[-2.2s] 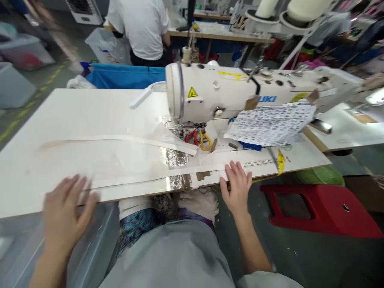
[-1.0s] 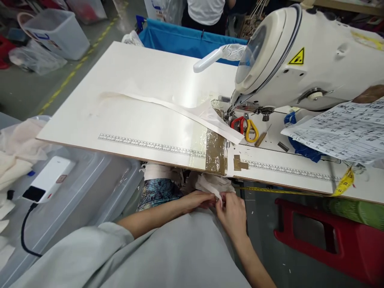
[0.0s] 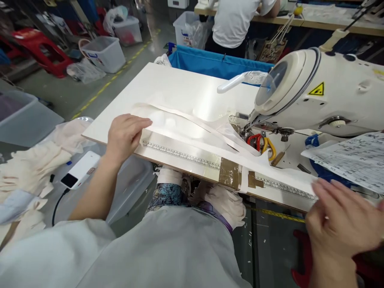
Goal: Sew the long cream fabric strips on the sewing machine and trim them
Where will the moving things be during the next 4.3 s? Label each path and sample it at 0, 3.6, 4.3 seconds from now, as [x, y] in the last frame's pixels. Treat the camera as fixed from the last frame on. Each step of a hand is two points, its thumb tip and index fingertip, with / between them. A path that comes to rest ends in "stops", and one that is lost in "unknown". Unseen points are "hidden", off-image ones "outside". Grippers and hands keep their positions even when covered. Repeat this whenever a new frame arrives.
long cream fabric strip: [228, 157] [215, 163] hidden
right hand: [316, 197]/[305, 185] [276, 196]/[285, 184] [225, 208]/[223, 207]

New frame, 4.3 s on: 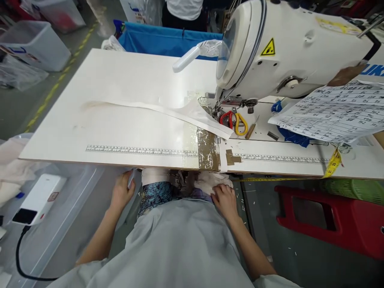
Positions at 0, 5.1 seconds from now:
left hand: [135, 179]/[136, 171] [142, 161]/[139, 144]
right hand: [214, 190]/[212, 190] [260, 166]/[259, 155]

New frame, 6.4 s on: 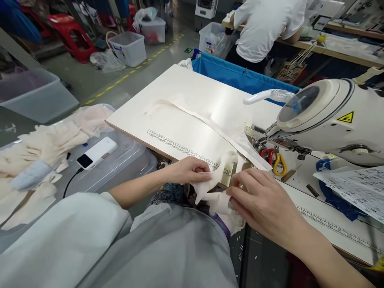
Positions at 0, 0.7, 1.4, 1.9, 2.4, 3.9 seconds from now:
long cream fabric strip: [215, 181] [207, 191] [211, 193] [207, 200] [208, 211] [228, 227]
left hand: [216, 179]/[206, 180] [220, 177]/[207, 181] [217, 183]/[212, 185] [217, 191]/[208, 191] [221, 199]/[210, 196] [203, 210]/[196, 204]
right hand: [234, 191]/[230, 197] [217, 177]/[226, 184] [218, 179]/[226, 187] [214, 185]/[221, 190] [218, 192]/[226, 196] [243, 220]/[248, 221]

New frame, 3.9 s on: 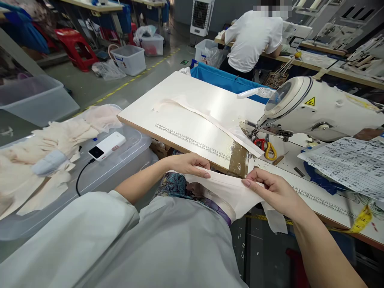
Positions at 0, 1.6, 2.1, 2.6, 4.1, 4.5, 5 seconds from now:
red and yellow scissors: [265, 146] [265, 146] [264, 142] [282, 150] [249, 175] [247, 178] [253, 182]
long cream fabric strip: [231, 190] [215, 177] [227, 172] [216, 165] [212, 173] [213, 176] [216, 177]
left hand: [211, 178]/[203, 178] [214, 147]/[209, 155] [236, 164]/[233, 167] [226, 160]/[225, 163] [225, 169]/[221, 171] [228, 173]/[222, 174] [234, 173]/[225, 177]
right hand: [243, 179]/[247, 186] [234, 185]/[230, 185] [265, 143]/[269, 151] [272, 152]/[279, 160] [255, 175]/[258, 182] [248, 178]/[255, 188] [250, 186]/[257, 192]

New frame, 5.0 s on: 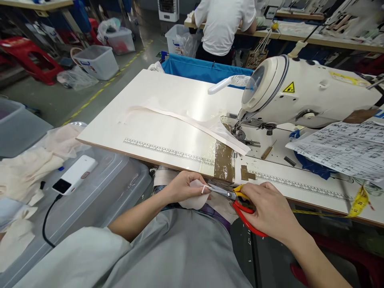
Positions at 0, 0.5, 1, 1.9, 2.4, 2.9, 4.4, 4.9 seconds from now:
red and yellow scissors: [236, 198] [227, 196] [283, 176] [285, 166] [286, 161] stops
long cream fabric strip: [196, 198] [195, 200] [195, 197] [182, 197] [182, 221] [167, 223] hidden [225, 198]
left hand: [214, 191]/[207, 192] [214, 196]/[205, 195] [207, 192]/[199, 197] [189, 194]/[187, 196] [181, 253]/[178, 248] [167, 237]/[175, 228] unknown
right hand: [236, 198]/[244, 202] [231, 192]/[235, 195] [271, 176]/[283, 185] [263, 143]/[263, 152] [185, 197]/[184, 192] [179, 243]/[166, 242] unknown

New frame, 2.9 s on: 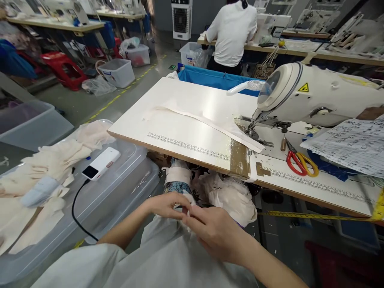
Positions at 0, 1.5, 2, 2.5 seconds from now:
long cream fabric strip: [188, 208] hidden [241, 192] [247, 215]

